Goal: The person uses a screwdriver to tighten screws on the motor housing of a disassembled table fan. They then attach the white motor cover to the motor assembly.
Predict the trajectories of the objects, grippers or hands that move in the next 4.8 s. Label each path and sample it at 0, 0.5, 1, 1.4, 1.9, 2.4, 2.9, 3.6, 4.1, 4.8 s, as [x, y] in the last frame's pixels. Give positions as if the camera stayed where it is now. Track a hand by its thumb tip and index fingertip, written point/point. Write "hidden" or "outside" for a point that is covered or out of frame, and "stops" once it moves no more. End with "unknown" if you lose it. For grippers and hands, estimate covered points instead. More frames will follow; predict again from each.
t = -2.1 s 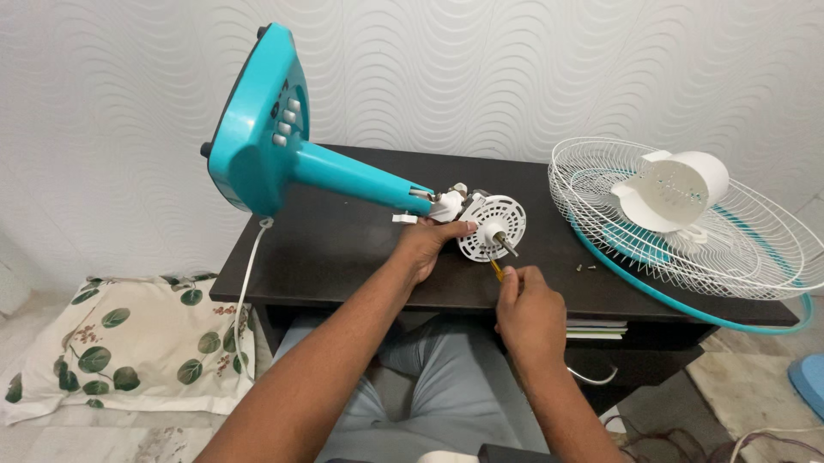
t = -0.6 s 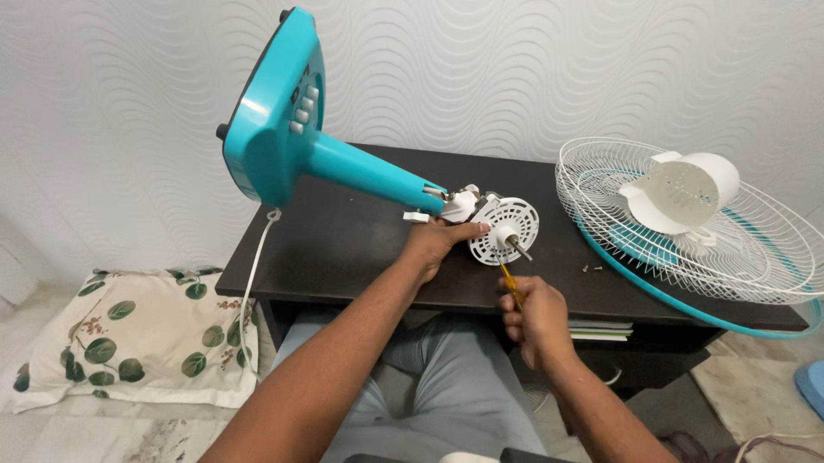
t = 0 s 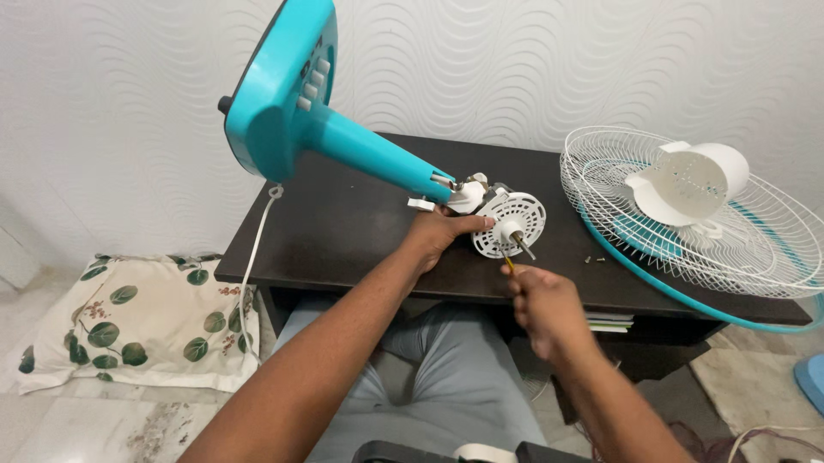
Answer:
teal table fan body with motor: [337, 135] [335, 142] [336, 143] [339, 140] [337, 142] [335, 141] [332, 145] [322, 146] [317, 139] [315, 144]
yellow-handled screwdriver: [510, 265] [516, 261] [508, 264] [505, 267] [509, 260] [507, 263] [510, 259] [503, 261] [498, 262] [488, 260]
left hand: [489, 223]/[481, 202] [486, 223]/[478, 198] [486, 224]/[480, 201] [486, 225]/[481, 202] [483, 222]/[474, 204] [484, 224]/[479, 202] [484, 220]/[474, 200] [475, 202]/[468, 186] [464, 191]/[463, 179] [457, 190]/[456, 182]
right hand: [518, 270]/[505, 270] [519, 271]/[529, 269] [513, 285]/[513, 259] [509, 274]/[507, 264] [515, 272]/[519, 271] [512, 274]/[513, 267] [518, 265]/[512, 269] [506, 273]/[510, 263] [498, 277]/[504, 261] [495, 257]/[480, 257]

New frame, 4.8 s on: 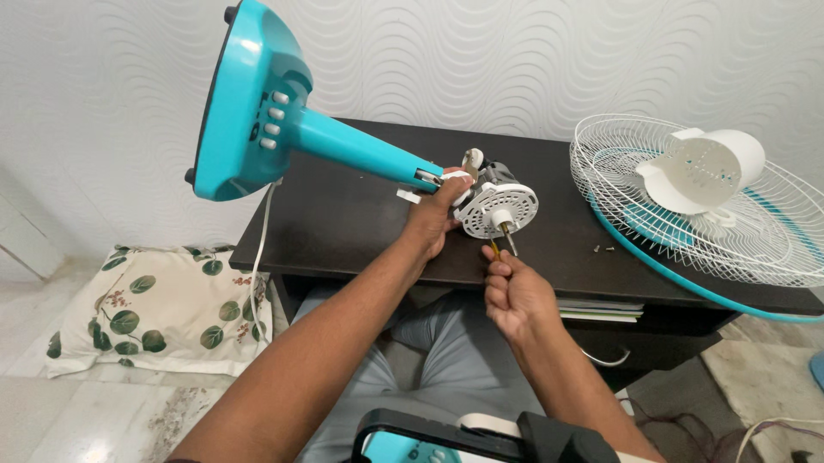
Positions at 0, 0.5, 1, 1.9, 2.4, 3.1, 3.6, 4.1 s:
teal table fan body with motor: [322, 135] [320, 139] [383, 182] [285, 161] [302, 117] stops
yellow-handled screwdriver: [496, 252] [508, 252] [513, 245] [484, 247] [482, 247] [478, 245] stops
left hand: [464, 181]/[465, 173] [472, 175]/[465, 179] [487, 198]/[465, 170] [400, 174]/[408, 164] [414, 166]/[422, 153] [421, 168]/[427, 156] stops
right hand: [504, 249]/[487, 249] [510, 256]/[517, 252] [513, 251]/[519, 245] [481, 250]/[490, 238] [479, 255]/[485, 238] [481, 258]/[479, 240] [480, 262]/[474, 242] [483, 257]/[481, 237]

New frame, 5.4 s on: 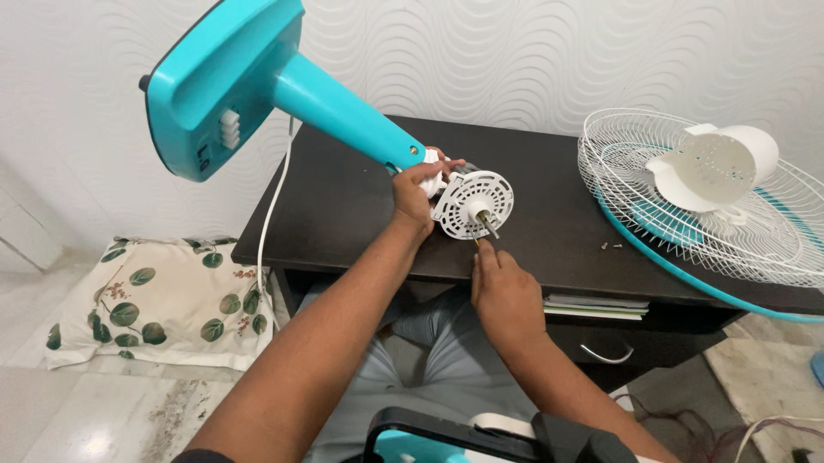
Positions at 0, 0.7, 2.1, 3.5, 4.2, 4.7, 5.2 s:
teal table fan body with motor: [314, 98] [311, 94] [312, 94] [301, 131] [303, 125] [310, 123] [330, 111]
yellow-handled screwdriver: [479, 244] [483, 246] [480, 243] [487, 252] [488, 254] [490, 257] [532, 216]
left hand: [436, 166]/[440, 155] [438, 168]/[444, 159] [438, 165]/[442, 157] [407, 158]/[418, 155] [409, 158]/[421, 155] [413, 158]/[423, 156] [426, 156]/[437, 158]
right hand: [475, 261]/[483, 242] [491, 249]/[488, 255] [482, 246]/[483, 236] [493, 262]/[482, 259] [492, 264]/[483, 261] [493, 265]/[486, 261] [517, 214]/[522, 198]

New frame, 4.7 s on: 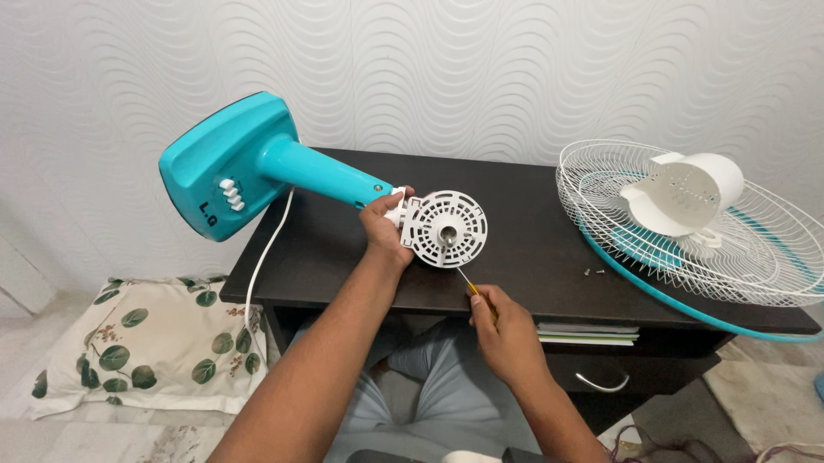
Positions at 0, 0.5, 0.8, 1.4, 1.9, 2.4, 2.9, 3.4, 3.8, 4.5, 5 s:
teal table fan body with motor: [299, 166] [317, 154] [315, 155] [314, 157] [315, 152] [315, 154] [319, 156] [322, 157] [324, 159] [321, 160] [317, 150]
yellow-handled screwdriver: [474, 289] [511, 249] [494, 231] [488, 226] [485, 229] [488, 231] [518, 259] [518, 266] stops
small metal screw: [587, 271] [587, 271] [587, 271] [587, 271] [587, 271] [587, 271] [587, 271] hidden hidden hidden [550, 260]
left hand: [398, 195]/[408, 192] [410, 193]/[421, 194] stops
right hand: [476, 297]/[470, 293] [497, 247]/[502, 231] [476, 226]/[485, 205] [471, 222]/[478, 202] [467, 223]/[473, 201] [468, 226]/[475, 198] [518, 254]/[517, 249] [556, 260]/[559, 249] [586, 279]/[595, 275] [579, 276]/[584, 275] [550, 262]/[551, 263]

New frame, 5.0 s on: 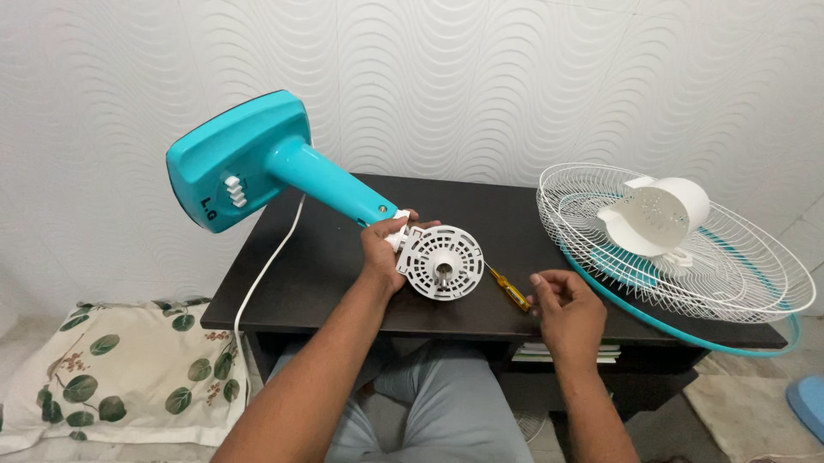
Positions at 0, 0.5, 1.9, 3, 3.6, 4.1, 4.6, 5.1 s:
small metal screw: [536, 278] [457, 261] stops
right hand: [536, 280]/[536, 281] [460, 259]/[465, 253] [462, 264]/[465, 255] [453, 262]/[465, 263] [455, 265]/[475, 254] [452, 266]/[460, 256] [456, 265]/[465, 258] [453, 265]/[469, 256]

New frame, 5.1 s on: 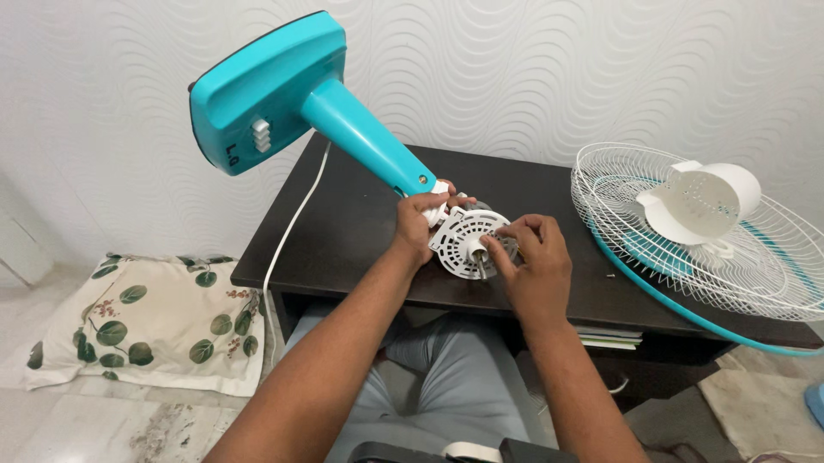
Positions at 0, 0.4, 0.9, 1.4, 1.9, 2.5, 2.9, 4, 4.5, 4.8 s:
right hand: [485, 240]/[503, 232] [488, 244]/[496, 236] [485, 244]/[501, 244] [489, 247]/[493, 235] [487, 242]/[494, 236] [500, 231]/[506, 240] [492, 235]/[501, 237] [488, 235]/[500, 238] [522, 232]/[525, 237] [530, 272]/[542, 268]

